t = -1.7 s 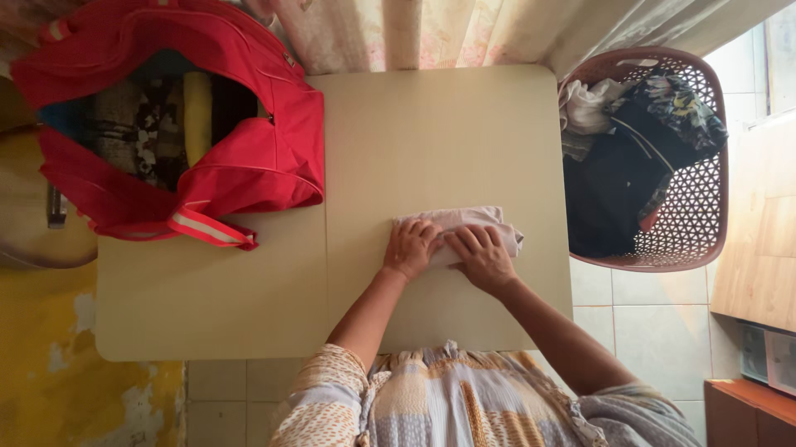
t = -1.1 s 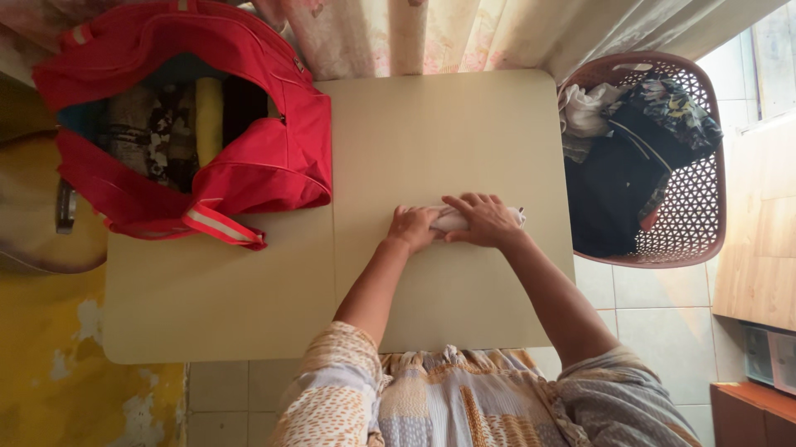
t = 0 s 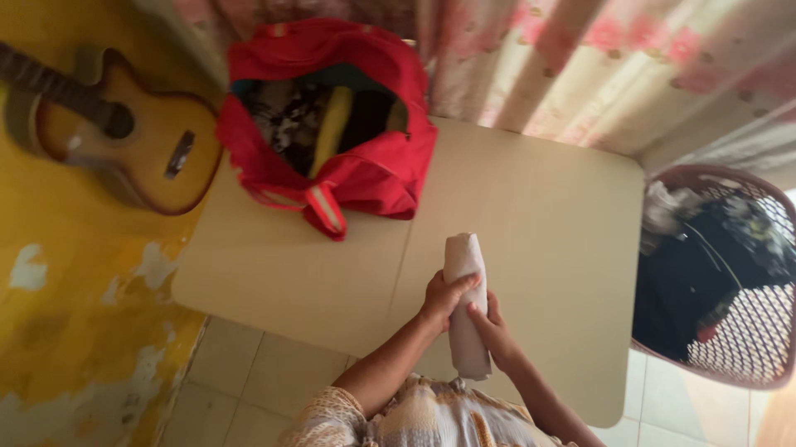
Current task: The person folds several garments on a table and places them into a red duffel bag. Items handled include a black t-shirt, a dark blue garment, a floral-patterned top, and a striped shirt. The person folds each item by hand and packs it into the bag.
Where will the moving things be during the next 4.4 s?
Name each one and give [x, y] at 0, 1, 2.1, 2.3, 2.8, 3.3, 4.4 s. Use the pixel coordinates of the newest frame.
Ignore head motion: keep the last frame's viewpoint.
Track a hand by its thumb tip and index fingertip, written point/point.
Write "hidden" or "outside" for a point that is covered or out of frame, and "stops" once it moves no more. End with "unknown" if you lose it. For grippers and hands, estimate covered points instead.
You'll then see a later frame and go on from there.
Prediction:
white rolled garment: [468, 304] [307, 129] hidden hidden hidden [279, 99] [279, 99]
left hand: [474, 277]/[469, 273] [284, 160]/[276, 138] [257, 160]/[239, 156] [256, 152]/[242, 153] [268, 149]/[254, 153] [280, 158]/[275, 147] [565, 333]/[580, 312]
right hand: [474, 306]/[478, 291] [310, 102]/[300, 120] [281, 134]/[293, 132] [273, 129]/[288, 117] [278, 136]/[287, 112] [348, 175]/[352, 161] [644, 310]/[663, 319]

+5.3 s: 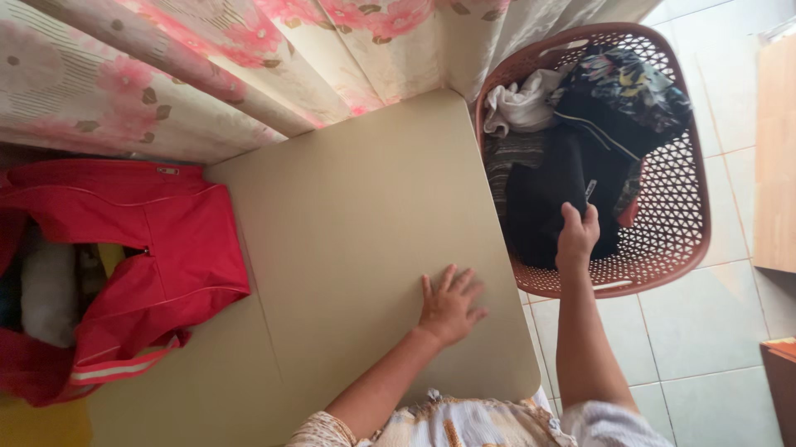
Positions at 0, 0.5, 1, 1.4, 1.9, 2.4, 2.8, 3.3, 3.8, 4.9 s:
black garment with white label: [556, 192] [438, 281] [371, 324] [378, 330] [384, 334] [370, 310] [362, 306] [359, 294] [348, 274] [350, 288]
left hand: [484, 313]/[482, 285] [387, 308]/[396, 309] [296, 356]/[321, 345] [304, 364]/[281, 350] [317, 357]/[300, 350] [301, 289]/[289, 277] [341, 353]/[347, 340] [359, 372]/[368, 361] [334, 327]/[338, 326] [338, 349]/[325, 337]
right hand: [566, 204]/[569, 202] [382, 373]/[384, 355] [422, 334]/[447, 303] [451, 342]/[469, 321] [405, 339]/[410, 306] [432, 304]/[423, 286] [449, 343]/[430, 323] [440, 333]/[420, 335] [395, 295]/[404, 260] [396, 322]/[389, 306]

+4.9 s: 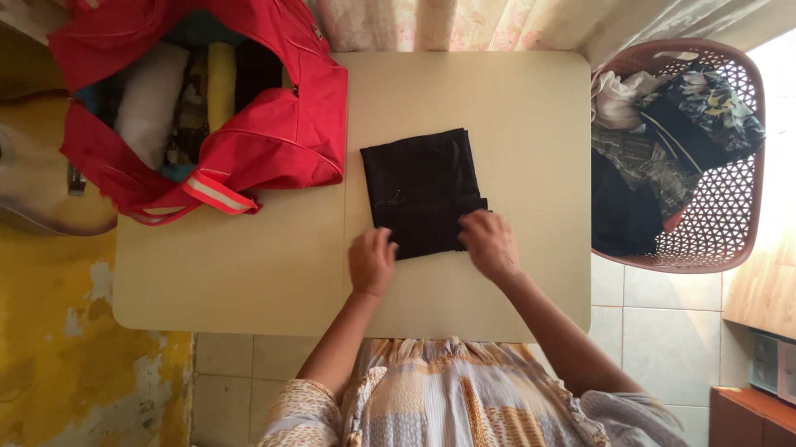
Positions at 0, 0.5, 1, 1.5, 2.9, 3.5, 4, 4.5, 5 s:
white rolled garment: [151, 103] [151, 103] [151, 103] [151, 103] [151, 103] [151, 103] [151, 103] [149, 81] [166, 121]
black garment with white label: [424, 194] [427, 210] [427, 219] [429, 235] [422, 254] [413, 242] [407, 255] [229, 126] [222, 110]
left hand: [395, 246]/[386, 231] [403, 252]/[402, 242] [412, 265]/[412, 255] [408, 260]/[405, 249] [391, 265]/[393, 260] [394, 250]/[393, 235] [246, 191]/[226, 173] [175, 105]/[177, 85] [162, 112]/[163, 99]
right hand: [462, 235]/[463, 217] [461, 247]/[458, 238] [452, 256]/[449, 246] [454, 261]/[452, 250] [432, 271]/[421, 256] [422, 258]/[425, 238] [415, 246]/[415, 242] [228, 109]/[225, 116] [212, 92]/[222, 95]

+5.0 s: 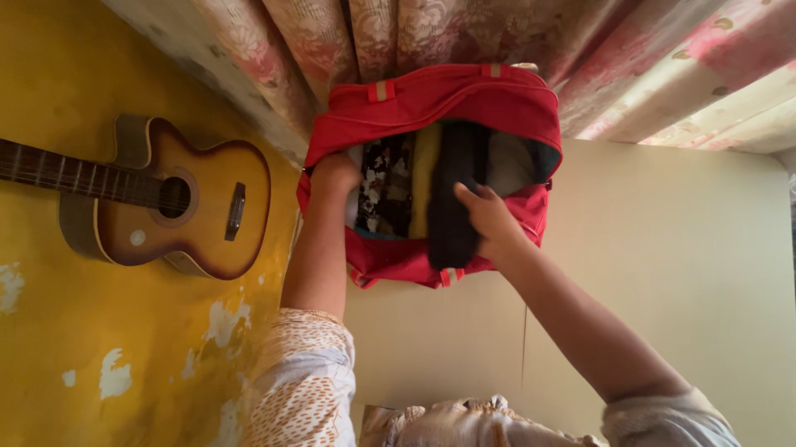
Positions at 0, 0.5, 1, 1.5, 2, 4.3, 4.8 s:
white rolled garment: [352, 184] [345, 196] [355, 210] [350, 187] [360, 180] stops
black garment with white label: [455, 199] [381, 200] [384, 200] [392, 192] [401, 180] stops
dark navy garment: outside outside outside outside outside outside [668, 318]
left hand: [350, 176]/[347, 161] [346, 178]/[340, 160] [366, 168]/[358, 159] [376, 199]/[360, 178] [403, 229]/[396, 212] [707, 313]/[701, 313] [529, 322]/[531, 326]
right hand: [459, 185]/[454, 184] [384, 182]/[400, 166] [376, 187]/[393, 159] [370, 234]/[363, 209] [421, 291]/[416, 282] [750, 338]/[745, 339] [609, 381]/[610, 355]

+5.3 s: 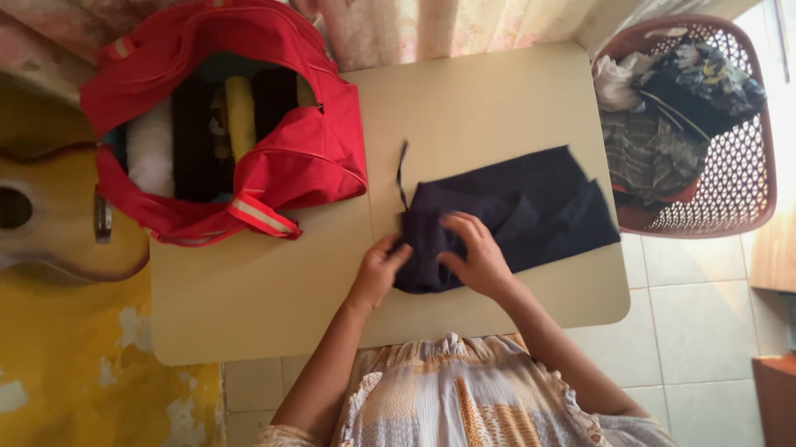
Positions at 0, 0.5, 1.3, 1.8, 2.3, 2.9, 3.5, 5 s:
dark navy garment: [504, 220] [459, 230] [551, 150] [522, 199] [534, 85] [542, 213] [509, 176] [477, 205]
left hand: [409, 245]/[412, 232] [345, 214]/[343, 199] [339, 135]/[347, 119] [398, 260]/[399, 252] [385, 219]/[386, 198] [385, 282]/[384, 275] [443, 282]/[443, 237] [551, 188]/[557, 170]
right hand: [444, 260]/[448, 227] [598, 202]/[596, 175] [759, 110]/[785, 86] [609, 221]/[609, 221] [719, 185]/[710, 184] [660, 229]/[656, 220] [528, 231]/[544, 199] [529, 236]/[532, 228]

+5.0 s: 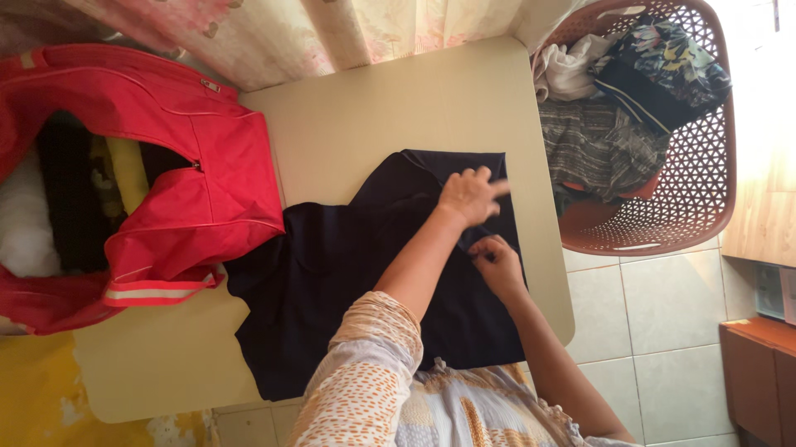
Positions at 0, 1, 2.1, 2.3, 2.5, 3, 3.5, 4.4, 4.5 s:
dark navy garment: [379, 273] [382, 255] [450, 245] [429, 218] [431, 236] [422, 202] [423, 186] [425, 251] [422, 227]
left hand: [491, 206]/[496, 186] [321, 130]/[327, 118] [193, 430]/[212, 427] [312, 373]/[320, 368] [337, 367]/[344, 365] [299, 175]/[267, 154] [351, 271]/[352, 252] [309, 217]/[312, 207] [308, 233]/[314, 225]
right hand: [475, 257]/[476, 248] [486, 282]/[492, 266] [713, 279]/[706, 265] [624, 308]/[619, 295] [577, 302]/[577, 293] [521, 137]/[542, 97] [536, 252]/[527, 229] [529, 172]/[534, 159] [538, 184]/[535, 172]

